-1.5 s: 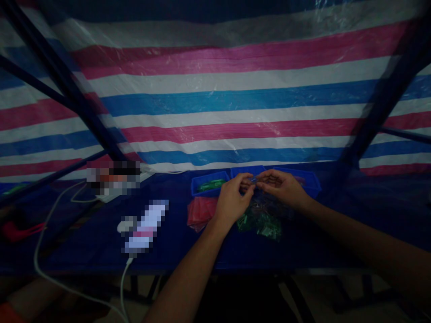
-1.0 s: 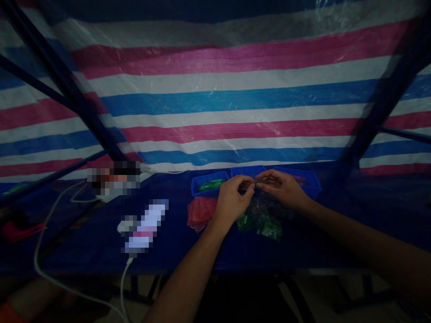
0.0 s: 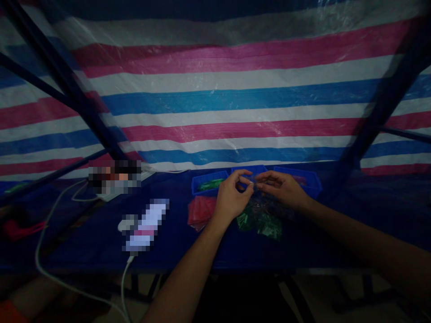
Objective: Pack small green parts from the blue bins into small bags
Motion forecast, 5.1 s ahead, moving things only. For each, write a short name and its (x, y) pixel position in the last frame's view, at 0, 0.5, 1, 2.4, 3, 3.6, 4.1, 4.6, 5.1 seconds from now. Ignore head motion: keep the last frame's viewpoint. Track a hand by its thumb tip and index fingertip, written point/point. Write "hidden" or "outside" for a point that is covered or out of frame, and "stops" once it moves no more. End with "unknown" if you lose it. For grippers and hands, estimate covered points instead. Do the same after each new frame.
small clear plastic bag: (255, 182) (259, 182) (258, 181) (265, 173) (251, 177) (249, 177) (249, 177) hidden hidden
small green plastic bag: hidden hidden hidden hidden (244, 204) (244, 204) (244, 203) (252, 183) (256, 186)
left hand: (253, 185)/(252, 174) (256, 187)/(255, 178) (257, 189)/(255, 176) (231, 173)/(237, 164) (232, 178)/(238, 167) (232, 177)/(236, 168) (234, 177)/(237, 168) (251, 185)/(251, 175) (263, 197)/(264, 179)
right hand: (259, 187)/(257, 180) (260, 186)/(258, 178) (264, 176)/(257, 178) (270, 170)/(274, 166) (262, 179)/(256, 176) (253, 207)/(245, 204) (253, 199)/(246, 199) (259, 188)/(259, 179) (261, 184)/(260, 171)

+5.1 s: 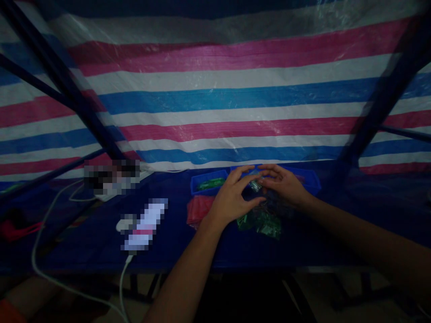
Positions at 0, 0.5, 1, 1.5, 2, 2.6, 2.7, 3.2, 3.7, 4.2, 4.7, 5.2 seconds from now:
small green plastic bag: (255, 185) (253, 179) (258, 183) (253, 179) (258, 182) (254, 179) (256, 180) (256, 178) (260, 172) (234, 168) (221, 181) hidden
left hand: (262, 196)/(263, 178) (254, 183)/(256, 174) (263, 194)/(264, 178) (256, 184)/(255, 172) (263, 194)/(265, 183) (257, 186)/(257, 171) (260, 188)/(259, 173) (254, 184)/(256, 176) (255, 182)/(254, 172) (234, 173)/(238, 166) (220, 180)/(218, 181) (231, 172)/(233, 171)
right hand: (260, 182)/(259, 170) (260, 181)/(257, 178) (263, 178)/(261, 174) (261, 179)/(258, 180) (264, 177)/(261, 170) (260, 180)/(256, 175) (261, 179)/(257, 171) (265, 170)/(264, 183) (262, 178)/(264, 175) (257, 189)/(251, 174) (252, 208)/(242, 199) (244, 228)/(231, 217)

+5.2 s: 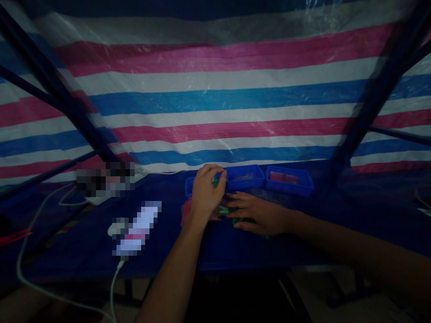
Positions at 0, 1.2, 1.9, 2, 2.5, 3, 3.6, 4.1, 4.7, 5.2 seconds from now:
small green plastic bag: (224, 211) (251, 186) (246, 182) (247, 182) (250, 181) (248, 180) (246, 181) (252, 183) (252, 177) (244, 179)
left hand: (225, 173)/(228, 173) (251, 196)/(258, 182) (247, 185)/(246, 169) (250, 189)/(251, 175) (247, 186)/(251, 181) (250, 187)/(251, 174) (247, 185)/(247, 173) (246, 187)/(249, 184) (249, 186)/(249, 181) (243, 184)/(244, 172)
right hand: (238, 229)/(225, 218) (254, 182)/(251, 175) (252, 185)/(250, 181) (253, 183)/(253, 181) (255, 178)/(252, 179) (253, 184)/(252, 174) (253, 182)/(254, 185) (255, 177)/(263, 186) (254, 182)/(256, 176) (257, 178)/(254, 174)

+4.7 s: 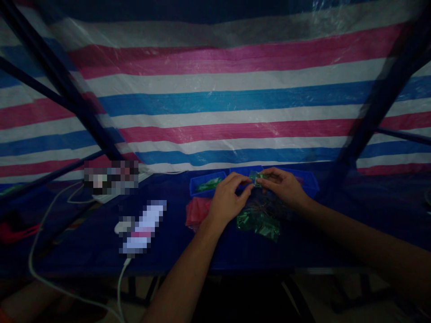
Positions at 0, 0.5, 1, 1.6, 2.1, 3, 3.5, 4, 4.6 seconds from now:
small green plastic bag: (257, 178) (249, 179) (256, 176) (245, 177) (222, 181) hidden hidden hidden hidden
small green plastic bag: (268, 227) (268, 227) (268, 227) (268, 227) (268, 227) (255, 209) (251, 188) (250, 182) (256, 187)
left hand: (253, 186)/(254, 182) (247, 185)/(249, 172) (251, 185)/(251, 171) (244, 182)/(245, 170) (226, 182)/(224, 179) (240, 181)/(243, 176) (257, 195)/(253, 171) (254, 188)/(252, 170) (252, 189)/(256, 184)
right hand: (259, 182)/(261, 177) (261, 178)/(259, 174) (259, 182)/(262, 178) (259, 181)/(255, 183) (254, 194)/(250, 193) (254, 207)/(249, 201) (257, 186)/(257, 179) (257, 186)/(258, 179) (260, 179)/(258, 177)

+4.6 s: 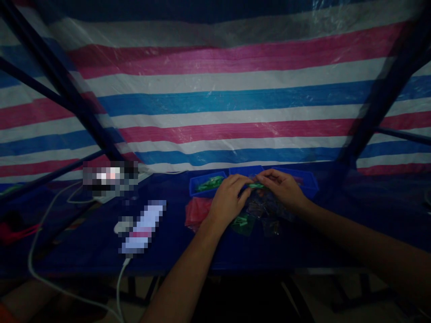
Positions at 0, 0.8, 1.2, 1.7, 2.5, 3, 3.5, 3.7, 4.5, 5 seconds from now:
small green plastic bag: (255, 187) (254, 187) (250, 180) (250, 185) (249, 177) (254, 181) (255, 186) (255, 187) (217, 181) (219, 181)
left hand: (251, 189)/(255, 184) (253, 192)/(255, 186) (252, 189)/(253, 172) (256, 196)/(259, 178) (249, 186)/(249, 169) (249, 187)/(253, 182) (259, 198)/(260, 185) (254, 191)/(256, 185) (214, 177)/(215, 176) (215, 179)/(216, 177)
right hand: (259, 179)/(257, 177) (258, 178)/(257, 186) (256, 183)/(255, 181) (258, 182)/(259, 167) (256, 185)/(254, 177) (259, 177)/(259, 189) (259, 178)/(268, 189) (259, 178)/(266, 190) (252, 198)/(250, 193) (257, 197)/(253, 196)

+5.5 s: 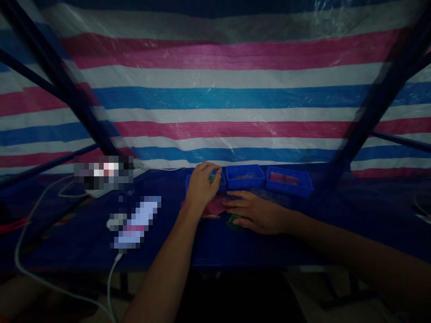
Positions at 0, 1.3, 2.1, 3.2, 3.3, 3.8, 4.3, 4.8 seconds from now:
small red plastic bag: (217, 205) (237, 177) (248, 176) (248, 178) (246, 179) (250, 175) (244, 181) (271, 162)
left hand: (221, 171)/(223, 170) (245, 184)/(242, 172) (251, 188)/(249, 181) (249, 188)/(251, 183) (242, 182)/(247, 180) (238, 179)/(238, 173) (240, 182)/(244, 177) (240, 178)/(237, 165)
right hand: (237, 225)/(224, 215) (250, 189)/(251, 178) (251, 187)/(252, 180) (254, 180)/(251, 178) (255, 178)/(253, 176) (255, 180)/(257, 177) (257, 175)/(258, 172) (277, 158)/(277, 154)

